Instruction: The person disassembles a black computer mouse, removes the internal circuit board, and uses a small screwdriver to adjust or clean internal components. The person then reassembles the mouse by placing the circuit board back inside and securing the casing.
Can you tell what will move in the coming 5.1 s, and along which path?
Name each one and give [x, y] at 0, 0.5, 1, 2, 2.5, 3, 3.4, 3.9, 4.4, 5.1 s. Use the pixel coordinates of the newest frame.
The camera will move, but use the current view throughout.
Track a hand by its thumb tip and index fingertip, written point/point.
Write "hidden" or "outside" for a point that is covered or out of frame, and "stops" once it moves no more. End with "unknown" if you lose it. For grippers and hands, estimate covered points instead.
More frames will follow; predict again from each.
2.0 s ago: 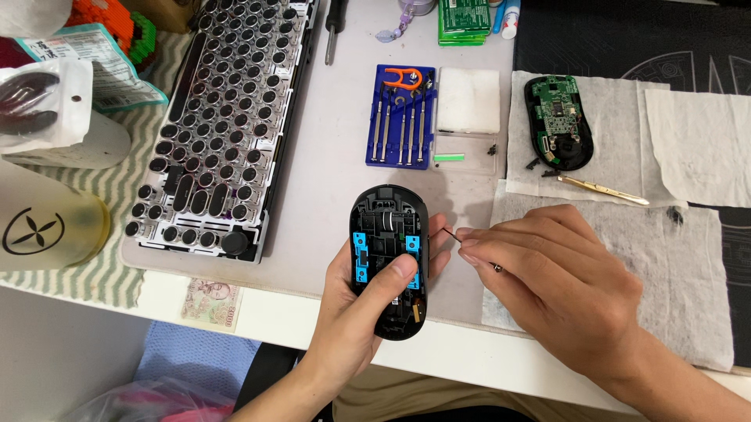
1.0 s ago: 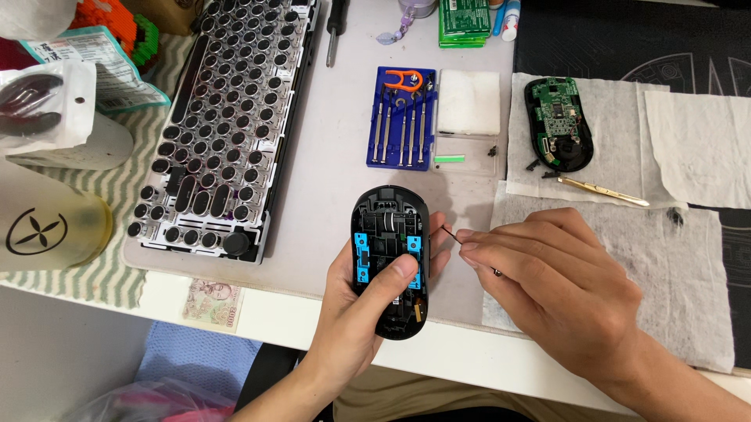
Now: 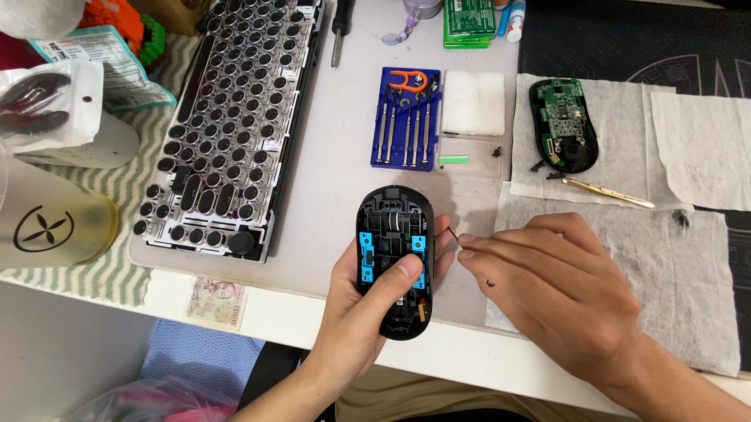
black mouse shell with blue inner parts: [395, 263] [395, 263] [397, 263] [405, 249] [410, 250] stops
small silver precision screwdriver: [471, 257] [471, 256] [471, 255] [445, 290] [425, 311] stops
left hand: [416, 262]/[426, 218] [417, 261]/[427, 219] [416, 264]/[426, 221] [365, 231]/[425, 209] stops
right hand: [476, 264]/[471, 265] [474, 262]/[470, 260] [472, 260]/[472, 260] [460, 301]/[464, 299] [421, 310]/[419, 308] stops

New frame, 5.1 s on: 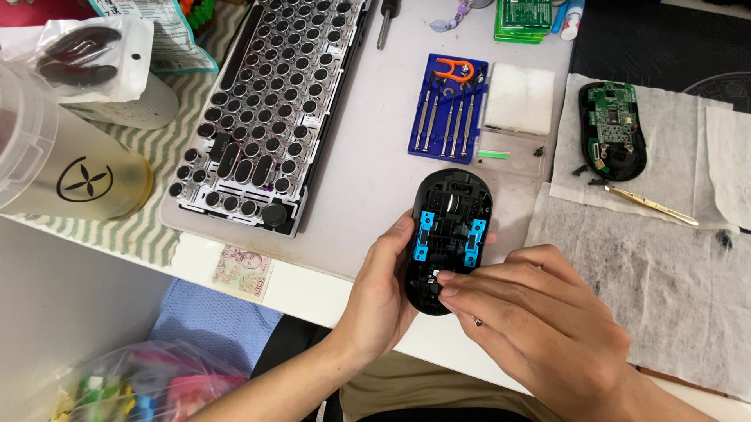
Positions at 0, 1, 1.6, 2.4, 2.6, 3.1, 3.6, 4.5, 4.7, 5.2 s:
left hand: [409, 216]/[468, 208] [410, 216]/[467, 206] [410, 216]/[468, 206] [410, 216]/[467, 207] [410, 215]/[467, 207] [411, 216]/[466, 207] [411, 217]/[466, 206] [411, 217]/[461, 213] [410, 218]/[462, 208] [417, 222]/[455, 226]

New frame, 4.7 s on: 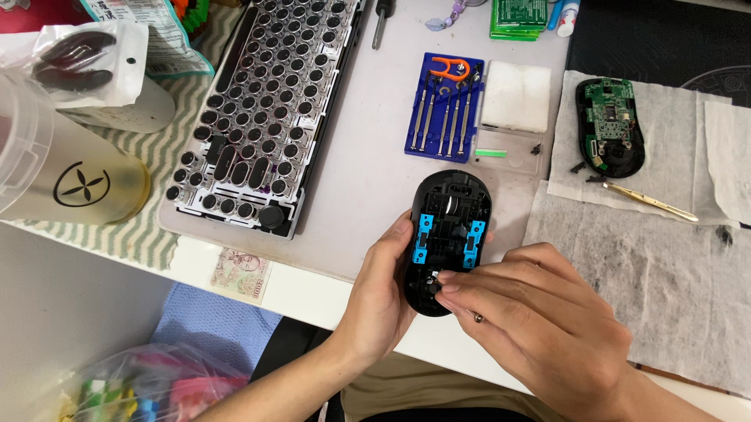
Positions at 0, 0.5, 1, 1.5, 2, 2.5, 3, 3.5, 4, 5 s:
black mouse shell with blue inner parts: [447, 243] [450, 244] [451, 244] [452, 242] [452, 241] [448, 240] [442, 239] [441, 238] [440, 238] [421, 198]
small silver precision screwdriver: [456, 298] [460, 298] [460, 300] [463, 303] hidden hidden hidden [441, 278] hidden hidden
left hand: [406, 218]/[459, 208] [413, 222]/[451, 225] [415, 224]/[455, 228] [415, 222]/[459, 222] [412, 224]/[460, 206] [405, 225]/[453, 208] [404, 222]/[447, 226] [401, 219]/[435, 222] [402, 220]/[437, 225] [375, 180]/[403, 171]
right hand: [453, 301]/[447, 293] [451, 297]/[452, 292] [448, 302]/[455, 295] [452, 300]/[455, 294] [441, 291]/[467, 305] [419, 283]/[478, 313] [426, 303]/[452, 283] [442, 275]/[455, 281] [436, 289]/[447, 298] [414, 248]/[396, 237]

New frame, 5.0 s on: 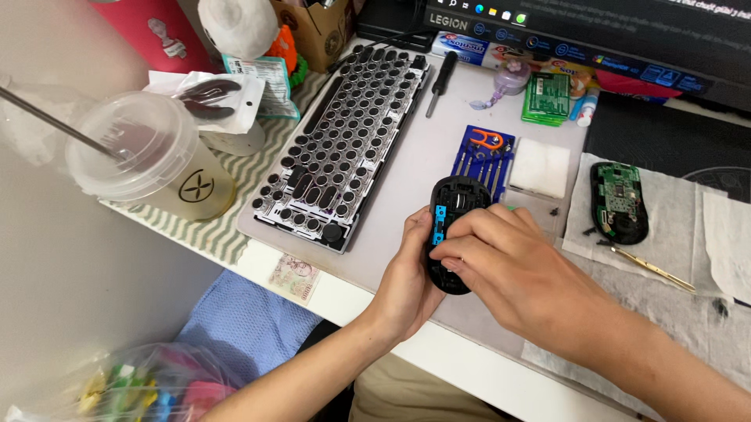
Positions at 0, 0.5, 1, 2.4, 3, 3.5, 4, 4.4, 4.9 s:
small silver precision screwdriver: hidden [452, 260] hidden hidden [541, 193] [537, 192] [541, 192] [547, 207] [539, 229]
left hand: [422, 214]/[444, 211] [420, 214]/[442, 213] [420, 213]/[442, 213] [424, 215]/[463, 210] [421, 216]/[463, 210] [425, 218]/[461, 208] [422, 216]/[468, 212] [446, 224]/[464, 210] [435, 220]/[474, 213]
right hand: [452, 267]/[438, 256] [446, 262]/[444, 260] [443, 260]/[435, 251] [485, 233]/[481, 206] [541, 190]/[558, 170] [534, 192]/[550, 174] [540, 193]/[557, 174] [546, 209]/[572, 184] [536, 234]/[560, 224]

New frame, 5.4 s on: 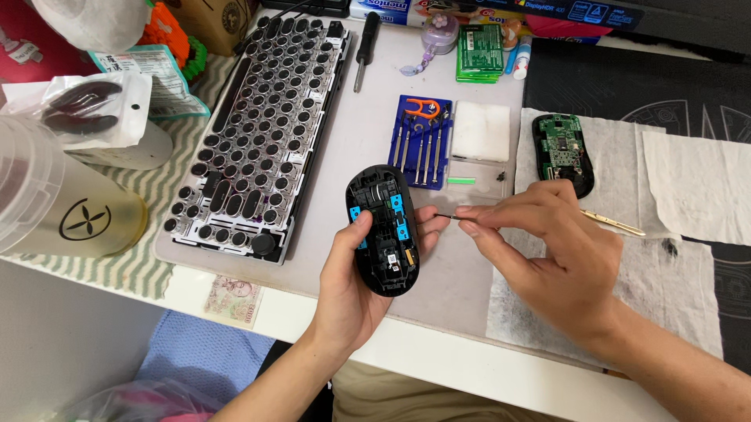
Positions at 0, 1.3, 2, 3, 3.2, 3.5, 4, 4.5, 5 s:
black mouse shell with blue inner parts: [383, 230] [388, 234] [389, 234] [388, 235] [390, 236] [396, 238] [398, 238] [395, 232] [396, 230]
small silver precision screwdriver: [472, 219] [478, 204] [483, 203] [474, 223] [474, 223] [475, 224] [476, 227] [481, 227] [450, 257]
left hand: [368, 215]/[413, 199] [375, 219]/[416, 202] [378, 220]/[415, 200] [377, 221]/[416, 205] [380, 223]/[410, 203] [391, 229]/[413, 204] [393, 232]/[413, 202] [362, 219]/[408, 195] [355, 219]/[416, 199]
right hand: [463, 224]/[485, 225] [478, 208]/[502, 186] [483, 208]/[506, 185] [470, 221]/[494, 216] [470, 220]/[493, 216] [469, 219]/[487, 216] [465, 220]/[488, 226] [478, 221]/[511, 228] [441, 254]/[469, 257]

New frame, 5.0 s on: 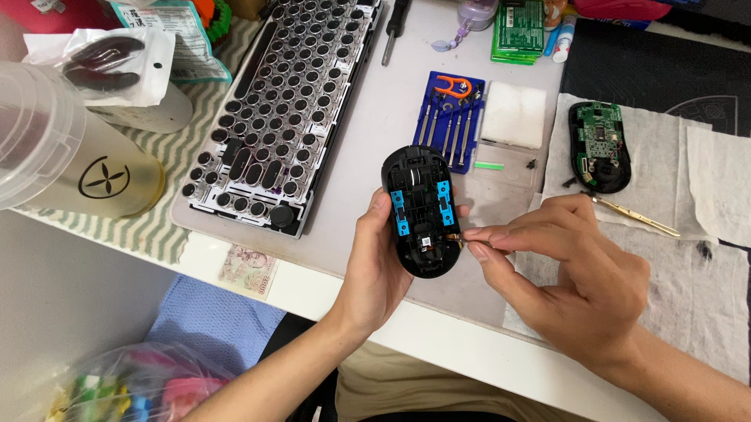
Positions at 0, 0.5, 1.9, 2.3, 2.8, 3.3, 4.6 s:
right hand: [471, 238]/[503, 242] [467, 237]/[491, 241] [462, 235]/[482, 236] stops

